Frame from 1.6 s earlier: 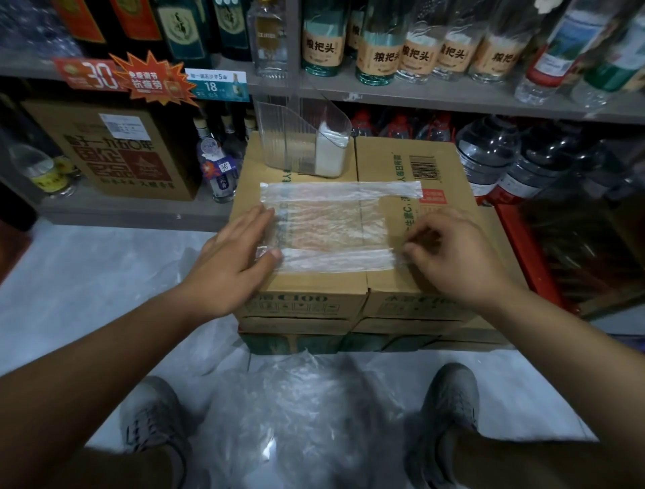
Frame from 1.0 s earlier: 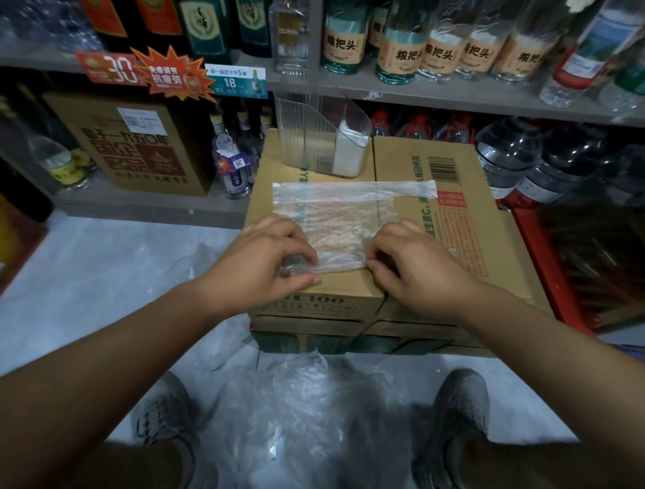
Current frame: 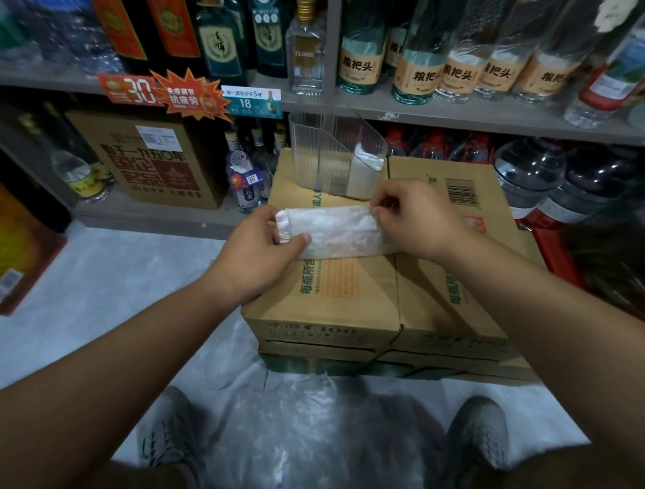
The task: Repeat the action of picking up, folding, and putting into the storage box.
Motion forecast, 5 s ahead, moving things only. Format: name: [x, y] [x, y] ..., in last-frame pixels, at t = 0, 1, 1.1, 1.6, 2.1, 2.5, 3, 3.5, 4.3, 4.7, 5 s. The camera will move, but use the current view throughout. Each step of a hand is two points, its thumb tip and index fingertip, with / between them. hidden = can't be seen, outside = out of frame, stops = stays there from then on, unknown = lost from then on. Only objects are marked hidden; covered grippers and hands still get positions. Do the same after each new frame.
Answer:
thin translucent plastic bag: [336, 232] [343, 258] [334, 257] [348, 258] [344, 251] [341, 247] [340, 244] [345, 245] [333, 280] [332, 285] [319, 291]
left hand: [310, 233]/[296, 222] [330, 275]/[323, 227] [330, 274]/[321, 227] [333, 280]/[319, 220] [328, 279]/[316, 262] [299, 238]/[290, 250] [290, 229]/[286, 214] [328, 266]/[319, 223] [310, 331]/[300, 272] [286, 328]/[291, 301] [287, 320]/[289, 314]
right hand: [377, 205]/[372, 208] [362, 230]/[355, 213] [348, 253]/[344, 223] [371, 294]/[373, 268] [373, 265]/[371, 269] [386, 240]/[388, 242] [386, 234]/[389, 238] [364, 238]/[366, 208] [339, 314]/[342, 259] [329, 328]/[331, 293] [322, 325]/[324, 294]

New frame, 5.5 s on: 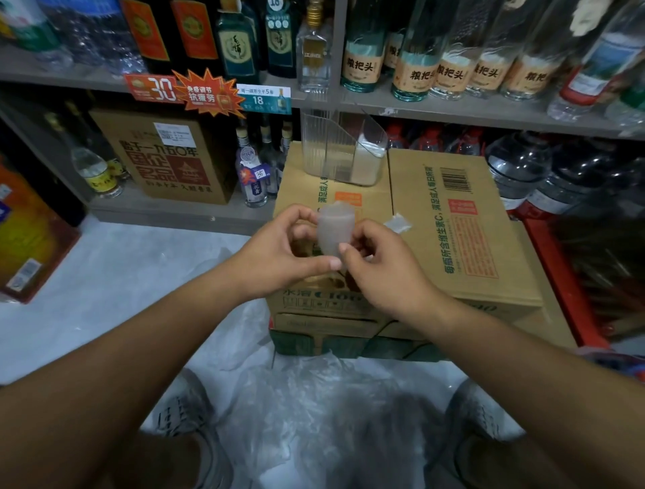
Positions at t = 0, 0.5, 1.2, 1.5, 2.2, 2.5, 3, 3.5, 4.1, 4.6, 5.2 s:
thin translucent plastic bag: [336, 227] [362, 231] [357, 242] [359, 247] [355, 245] [351, 249] [351, 254] [345, 252] [337, 273] [344, 252] [393, 102]
left hand: [343, 269]/[329, 228] [354, 262]/[339, 250] [331, 250]/[333, 238] [332, 277]/[343, 260] [324, 292]/[344, 261] [336, 287]/[339, 276] [346, 269]/[342, 255] [348, 267]/[337, 239] [326, 288]/[329, 274] [336, 258]/[339, 252] [333, 185]/[302, 135]
right hand: [340, 246]/[343, 250] [381, 208]/[382, 216] [383, 220]/[378, 216] [386, 232]/[379, 226] [358, 276]/[354, 264] [352, 295]/[352, 263] [359, 264]/[366, 270] [357, 248]/[350, 238] [344, 308]/[344, 265] [350, 260]/[349, 250] [402, 96]/[402, 97]

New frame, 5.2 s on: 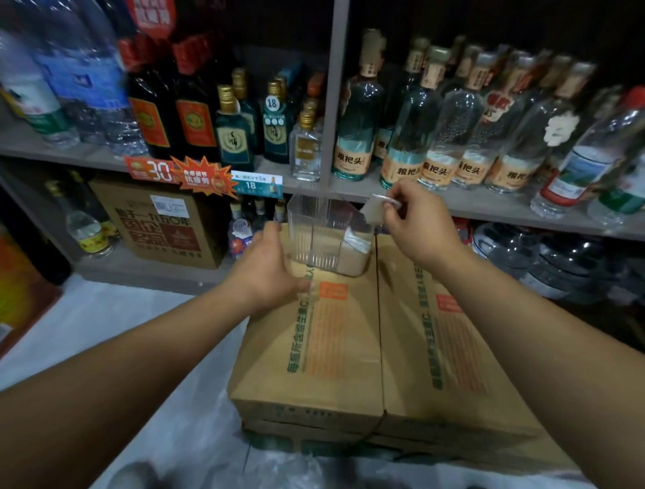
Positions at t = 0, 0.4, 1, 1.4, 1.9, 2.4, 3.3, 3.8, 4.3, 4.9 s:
thin translucent plastic bag: [377, 208] [359, 230] [355, 243] [354, 244] [354, 246] [353, 246] hidden hidden hidden hidden
thin translucent plastic bag: hidden hidden hidden hidden hidden hidden outside outside outside [339, 393]
left hand: [316, 284]/[288, 230] [325, 224]/[294, 211] [326, 221]/[304, 214] [326, 222]/[305, 216] [326, 224]/[305, 218] [327, 225]/[304, 219] outside outside/[273, 475] [274, 476]/[269, 475] [301, 380]/[291, 376]
right hand: [386, 204]/[386, 205] [366, 229]/[366, 224] [359, 242]/[359, 244] [354, 235]/[362, 247] [344, 266]/[352, 246] [339, 266]/[351, 239] outside outside/[323, 487] [330, 477]/[336, 483] [371, 375]/[386, 353]

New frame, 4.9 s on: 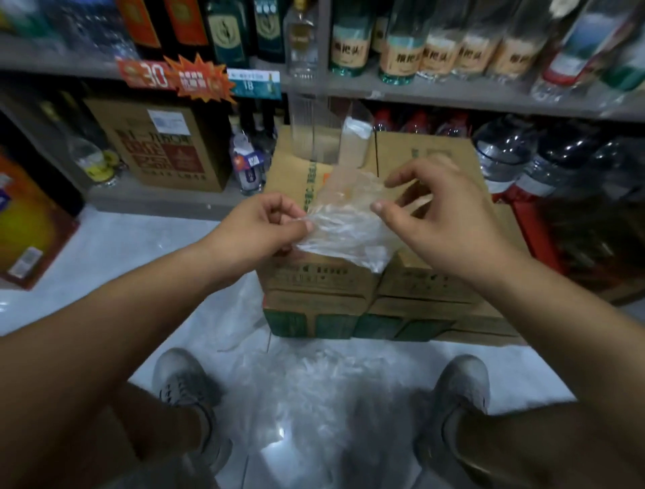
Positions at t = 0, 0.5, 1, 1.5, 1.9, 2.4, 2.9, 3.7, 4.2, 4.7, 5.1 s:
thin translucent plastic bag: [346, 222] [356, 190] [371, 194] [382, 198] [350, 164] [349, 169] [337, 176] [344, 184] [351, 191] [350, 209] [345, 210]
left hand: [313, 227]/[304, 223] [356, 211]/[323, 190] [324, 201]/[309, 189] [333, 209]/[327, 209] [311, 185]/[304, 191] [306, 184]/[302, 191] [273, 193]/[272, 203] [277, 198]/[274, 202] [285, 203]/[281, 210] [318, 235]/[303, 160] [307, 172]/[307, 180]
right hand: [372, 202]/[384, 186] [365, 193]/[374, 200] [408, 156]/[415, 163] [405, 144]/[412, 151] [404, 159]/[407, 168] [359, 216]/[363, 219] [413, 232]/[410, 223] [415, 233]/[420, 238] [423, 231]/[428, 231] [423, 233]/[429, 232] [430, 245]/[431, 238]

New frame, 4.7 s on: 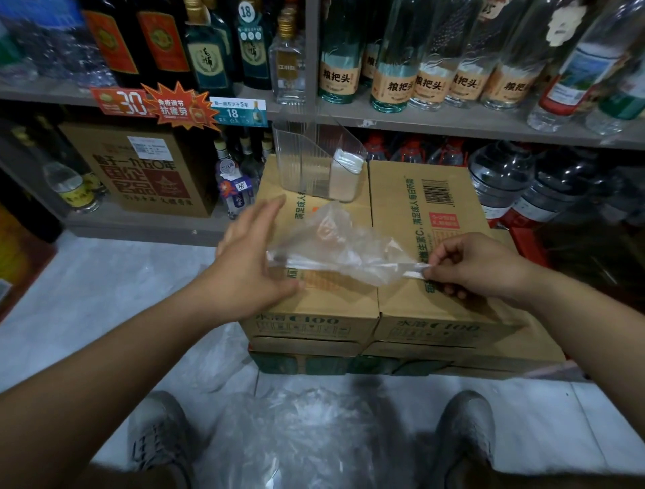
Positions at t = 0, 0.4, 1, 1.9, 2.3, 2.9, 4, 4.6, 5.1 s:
thin translucent plastic bag: [341, 248] [334, 254] [335, 249] [331, 268] [331, 252] [335, 251] [338, 245] stops
left hand: [305, 282]/[288, 199] [293, 213]/[292, 222] [291, 209]/[289, 211] [263, 217]/[267, 224] [260, 212]/[260, 202] [286, 263]/[290, 244] [283, 280]/[297, 233] [284, 277]/[292, 229] [287, 275]/[295, 228]
right hand: [422, 275]/[428, 274] [430, 290]/[430, 281] [389, 215]/[382, 213] [433, 233]/[433, 231] [427, 215]/[426, 209] [418, 296]/[420, 292] [427, 274]/[432, 272] [437, 266]/[433, 268] [445, 259]/[439, 263]

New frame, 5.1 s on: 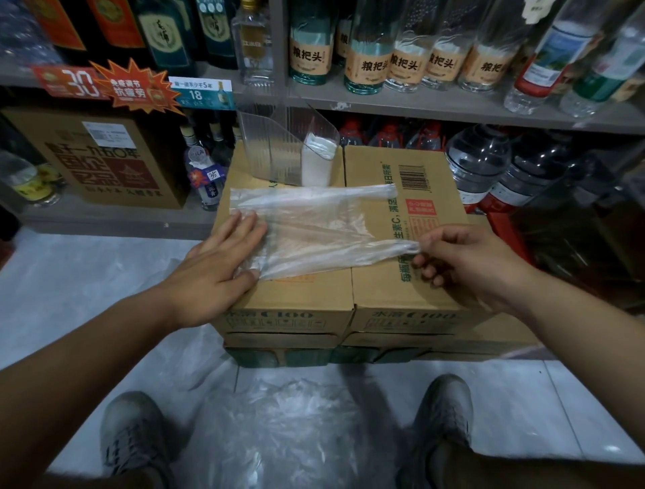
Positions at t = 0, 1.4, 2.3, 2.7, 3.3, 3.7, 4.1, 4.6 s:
thin translucent plastic bag: [312, 231] [305, 234] [292, 232] [287, 224] [288, 236] [304, 248] [319, 244] [321, 244]
left hand: [257, 269]/[265, 218] [263, 271]/[272, 245] [271, 254]/[260, 237] [260, 223]/[252, 215] [250, 222]/[231, 195] [287, 250]/[283, 214] stops
right hand: [421, 247]/[415, 251] [340, 288]/[339, 274] [341, 241]/[339, 238] [331, 207]/[327, 212] [319, 215]/[319, 218] [317, 232]/[318, 218] [363, 215]/[373, 219] [347, 248]/[347, 253]

